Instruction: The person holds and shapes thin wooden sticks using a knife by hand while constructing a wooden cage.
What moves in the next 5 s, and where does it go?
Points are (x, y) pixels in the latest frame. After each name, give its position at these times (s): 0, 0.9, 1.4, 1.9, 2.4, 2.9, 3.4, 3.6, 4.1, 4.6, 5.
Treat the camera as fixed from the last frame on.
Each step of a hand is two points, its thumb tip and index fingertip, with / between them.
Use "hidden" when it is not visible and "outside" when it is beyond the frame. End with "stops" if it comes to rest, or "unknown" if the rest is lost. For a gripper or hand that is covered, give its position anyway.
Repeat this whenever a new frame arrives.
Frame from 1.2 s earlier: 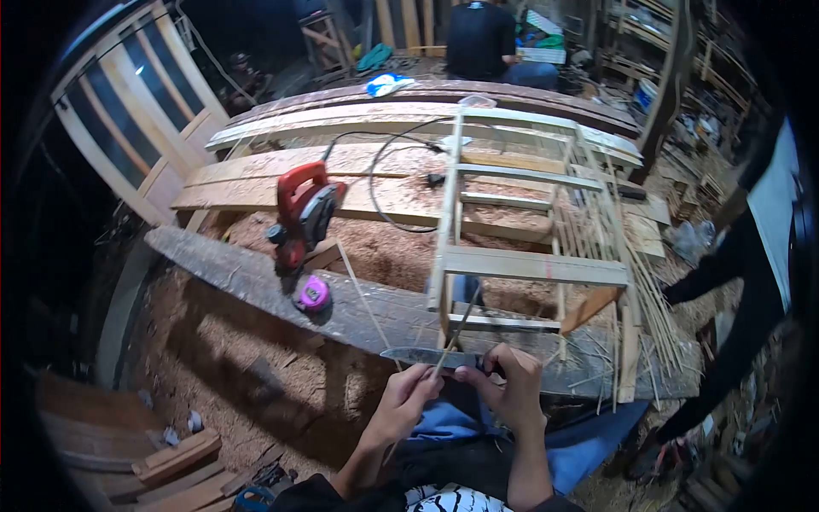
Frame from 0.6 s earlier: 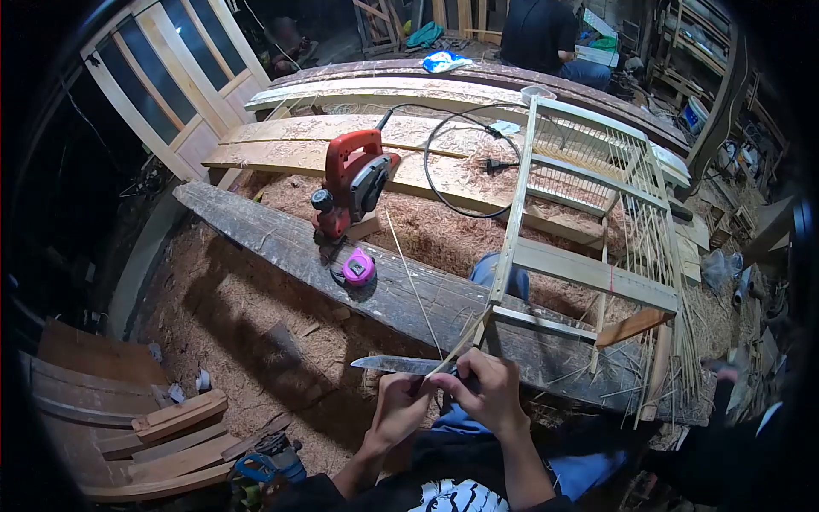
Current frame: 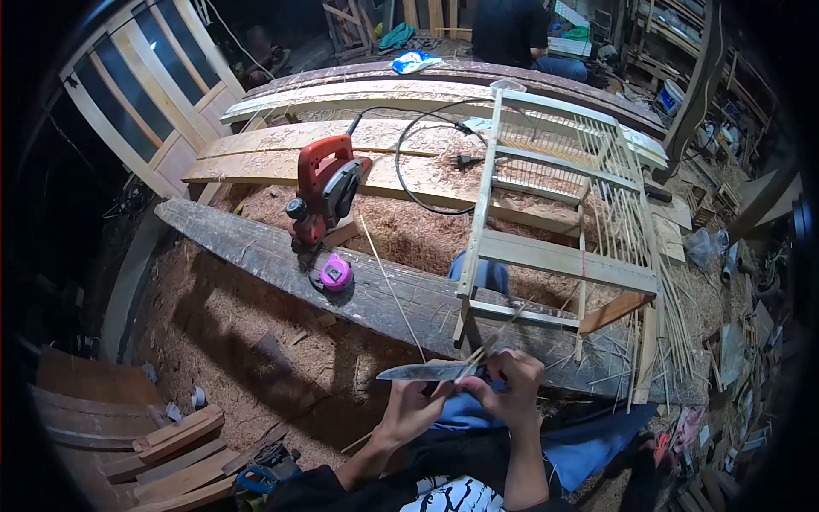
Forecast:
knife with dark handle: (443, 371) (478, 372) (643, 368) (656, 388) (666, 406) (652, 392) (663, 398) (686, 419) (663, 384) (654, 373) (653, 374)
thin wooden stick: (456, 375) (494, 375) (493, 364) (630, 373) (663, 381) (657, 403) (663, 396) (660, 393) (653, 370) (652, 377) (650, 377)
left hand: (451, 378)/(456, 376) (481, 375)/(488, 365) (489, 358)/(495, 357) (634, 374)/(635, 362) (671, 386)/(673, 379) (655, 398)/(662, 394) (663, 398)/(661, 395) (656, 402)/(651, 402) (657, 368)/(654, 377) (655, 373)/(652, 378) (652, 376)/(652, 376)
right hand: (455, 380)/(495, 376) (490, 380)/(529, 378) (627, 375)/(637, 393) (657, 398)/(660, 416) (670, 414)/(671, 434) (656, 403)/(663, 417) (675, 400)/(671, 423) (687, 424)/(674, 446) (668, 392)/(670, 394) (663, 381)/(665, 379) (656, 391)/(663, 382)

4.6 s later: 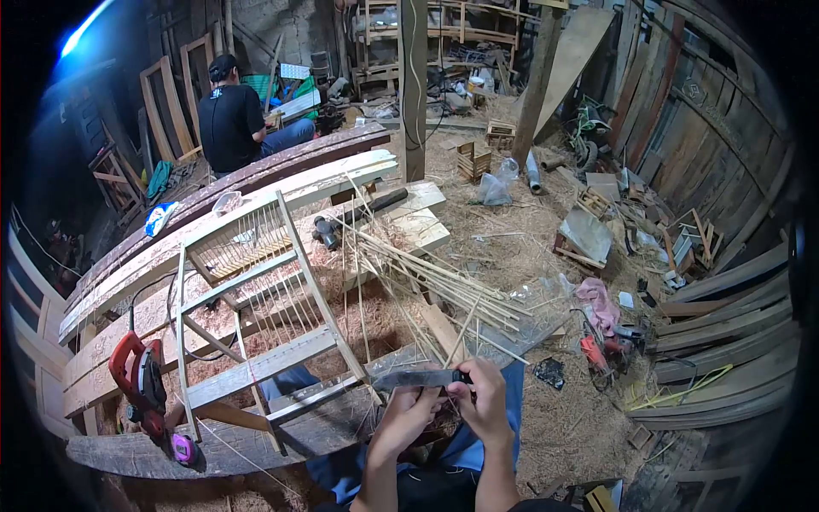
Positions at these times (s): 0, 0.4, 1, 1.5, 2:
knife with dark handle: (433, 378) (436, 377) (445, 388) (472, 362) (436, 379)
thin wooden stick: (440, 378) (438, 379) (455, 379) (422, 359) (451, 376)
left hand: (438, 375)/(445, 376) (437, 380)/(443, 375) (447, 390)/(452, 374) (420, 367)/(424, 360) (445, 377)/(450, 376)
right hand: (443, 381)/(457, 369) (453, 387)/(458, 372) (467, 382)/(470, 366) (492, 369)/(500, 357) (457, 381)/(468, 366)

